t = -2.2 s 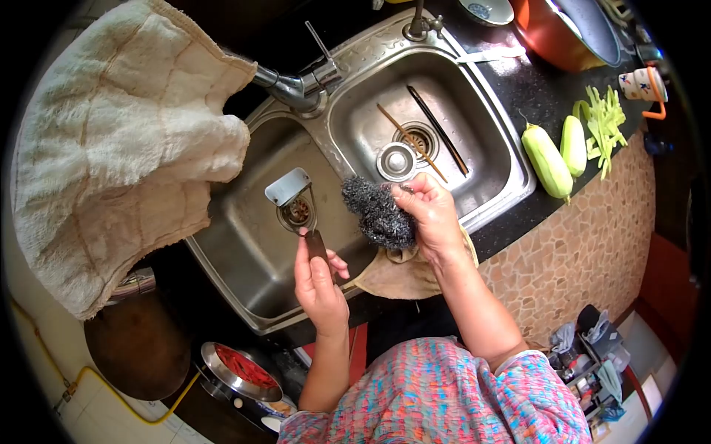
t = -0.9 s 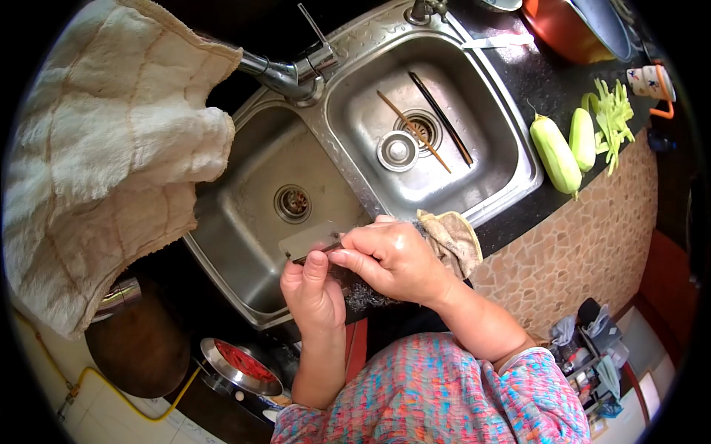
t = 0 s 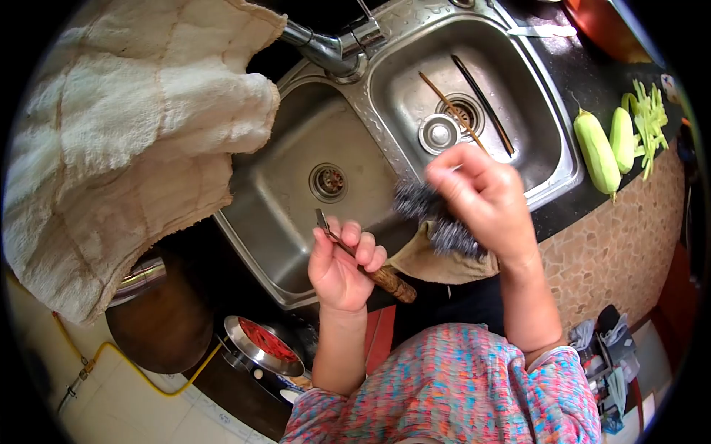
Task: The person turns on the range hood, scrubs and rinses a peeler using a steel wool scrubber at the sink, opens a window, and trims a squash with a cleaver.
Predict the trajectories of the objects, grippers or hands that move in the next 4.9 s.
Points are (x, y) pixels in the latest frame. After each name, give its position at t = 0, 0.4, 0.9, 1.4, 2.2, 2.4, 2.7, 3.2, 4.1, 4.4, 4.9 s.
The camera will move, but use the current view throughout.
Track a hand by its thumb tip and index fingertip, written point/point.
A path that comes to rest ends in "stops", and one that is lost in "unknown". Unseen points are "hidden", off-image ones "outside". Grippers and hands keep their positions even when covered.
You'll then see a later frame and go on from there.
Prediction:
metal peeler with wooden handle: (353, 252) (364, 258) (360, 247) (364, 275) (354, 264) (368, 248) (387, 254) (404, 260) (387, 276) (382, 278) (389, 266)
steel wool scrubber: (435, 220) (472, 169) stops
left hand: (310, 231)/(332, 239) (320, 232)/(339, 240) (344, 251)/(353, 231) (367, 270)/(355, 246) (330, 280)/(348, 239) (369, 285)/(391, 252) (388, 286)/(362, 268) (393, 295)/(371, 272) (365, 316)/(364, 308) (356, 316)/(363, 312) (399, 316)/(385, 279)
right hand: (437, 175)/(437, 175) (425, 184)/(427, 175) (378, 252)/(387, 236) (385, 267)/(397, 259) (370, 236)/(360, 227) (394, 218)/(378, 205) (437, 217)/(405, 206) (454, 231)/(439, 215) (454, 253)/(440, 247) (444, 283)/(428, 271) (431, 257)/(421, 259)

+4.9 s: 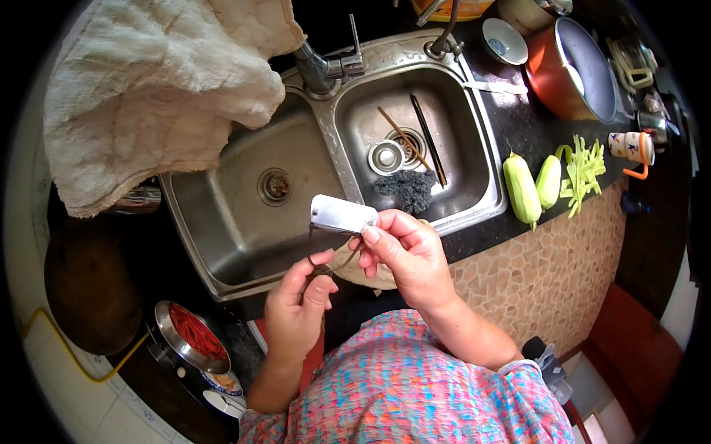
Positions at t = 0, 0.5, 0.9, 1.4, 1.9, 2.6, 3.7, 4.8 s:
metal peeler with wooden handle: (334, 241) (329, 228) (331, 225) (332, 218) (323, 214) (293, 221) (301, 189) (320, 173)
steel wool scrubber: (407, 189) (407, 189) (407, 189) (407, 189) (407, 189) (390, 189) (334, 218) (343, 217)
left hand: (337, 287)/(327, 258) (332, 262)/(322, 242) (334, 257)/(324, 236) (337, 251)/(333, 231) (328, 242)/(325, 223) (299, 257)/(296, 225) (319, 241)/(295, 202) (325, 240)/(316, 212)
right hand: (370, 229)/(362, 234) (358, 208)/(350, 213) (357, 206)/(350, 214) (358, 196)/(350, 209) (343, 192)/(340, 202) (399, 191)/(395, 178) (329, 232)/(344, 208) (330, 200)/(338, 193)

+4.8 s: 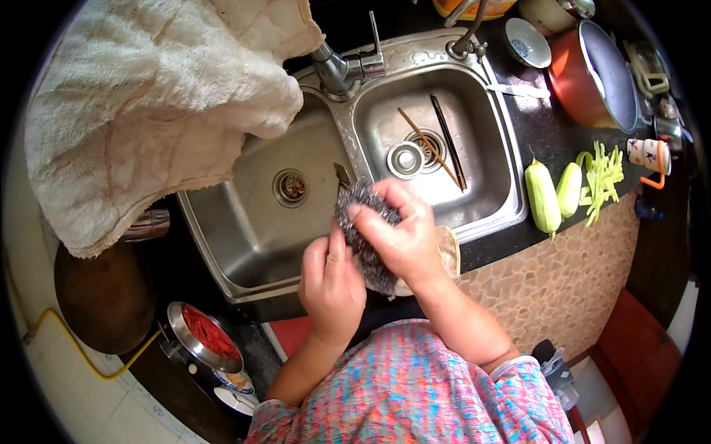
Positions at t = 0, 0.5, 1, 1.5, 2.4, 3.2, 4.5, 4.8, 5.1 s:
metal peeler with wooden handle: (341, 183) (334, 195) (331, 208) (320, 208) (334, 197) (331, 191) (329, 204) (331, 200) (292, 194)
steel wool scrubber: (366, 233) (370, 234) (374, 230) (381, 224) (360, 244) (356, 226) (357, 223) (360, 217) (410, 173)
left hand: (345, 253)/(336, 225) (340, 250)/(334, 221) (335, 249)/(315, 214) (325, 249)/(310, 216) (332, 247)/(317, 222) (334, 249)/(317, 224) (325, 238)/(335, 220) (329, 233)/(340, 217) (291, 217)/(296, 206)
right hand: (352, 214)/(360, 206) (358, 208)/(361, 205) (360, 215)/(366, 208) (374, 195)/(371, 192) (346, 213)/(344, 211) (349, 195)/(346, 197) (347, 194)/(347, 198) (351, 188)/(349, 194) (402, 168)/(416, 156)

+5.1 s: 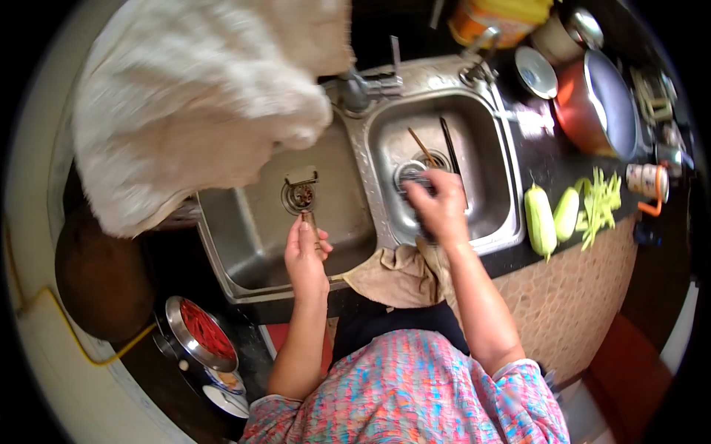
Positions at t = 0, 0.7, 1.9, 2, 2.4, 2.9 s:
metal peeler with wooden handle: (304, 202) (251, 192) (279, 218) (268, 218) hidden hidden
steel wool scrubber: (417, 191) (440, 198) stops
left hand: (303, 224)/(308, 214) (266, 197)/(278, 196) (304, 230)/(307, 236) (296, 231)/(295, 233) (326, 188)/(331, 180) (315, 197)/(315, 188)
right hand: (410, 186)/(423, 176) (388, 58)/(397, 44) (283, 198)/(284, 191) (271, 203)/(268, 191) (279, 161)/(283, 162) (260, 194)/(261, 189)

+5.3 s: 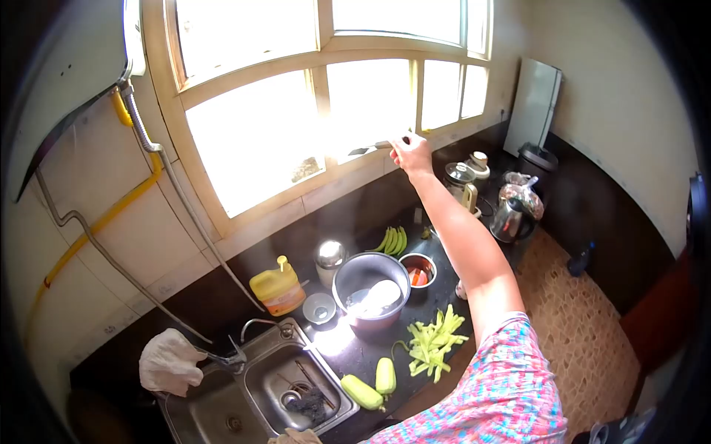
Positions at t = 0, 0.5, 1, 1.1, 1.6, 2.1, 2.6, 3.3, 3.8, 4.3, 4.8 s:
steel cleaver: (135, 393) (135, 393) (135, 393) (135, 393) (135, 393) (135, 393) (135, 393) (133, 393) (129, 394) outside (454, 393)

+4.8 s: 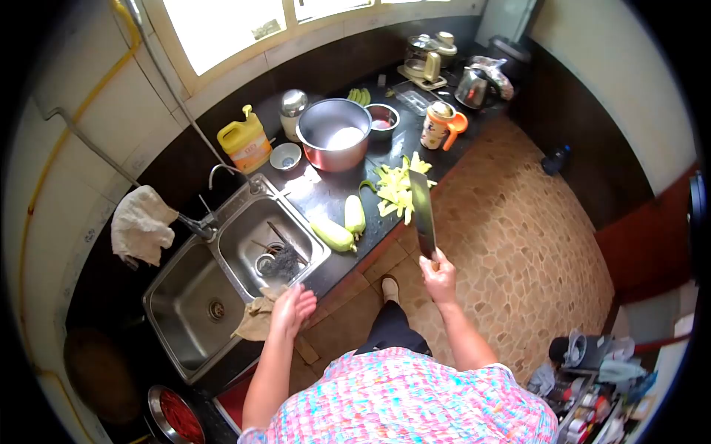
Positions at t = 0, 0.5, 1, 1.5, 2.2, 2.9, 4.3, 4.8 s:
steel cleaver: (423, 214) (405, 144) (395, 123) (404, 135) (405, 143) (414, 115) (402, 147) (401, 144)
larger peeled green squash: (332, 233) (329, 233) (359, 181) (392, 171) (396, 176) (390, 172) (390, 191) (320, 193)
left hand: (297, 284)/(304, 286) (340, 224)/(312, 237) (351, 182)/(351, 181) (392, 166)/(389, 169) (405, 182)/(394, 164) (348, 156)/(377, 161) (398, 198)/(388, 182) (329, 197)/(308, 187)
right hand: (422, 260)/(426, 246) (428, 203)/(425, 189) (411, 171)/(404, 156) (424, 176)/(414, 158) (427, 186)/(420, 176) (410, 161)/(406, 168) (427, 189)/(417, 178) (421, 187)/(417, 181)

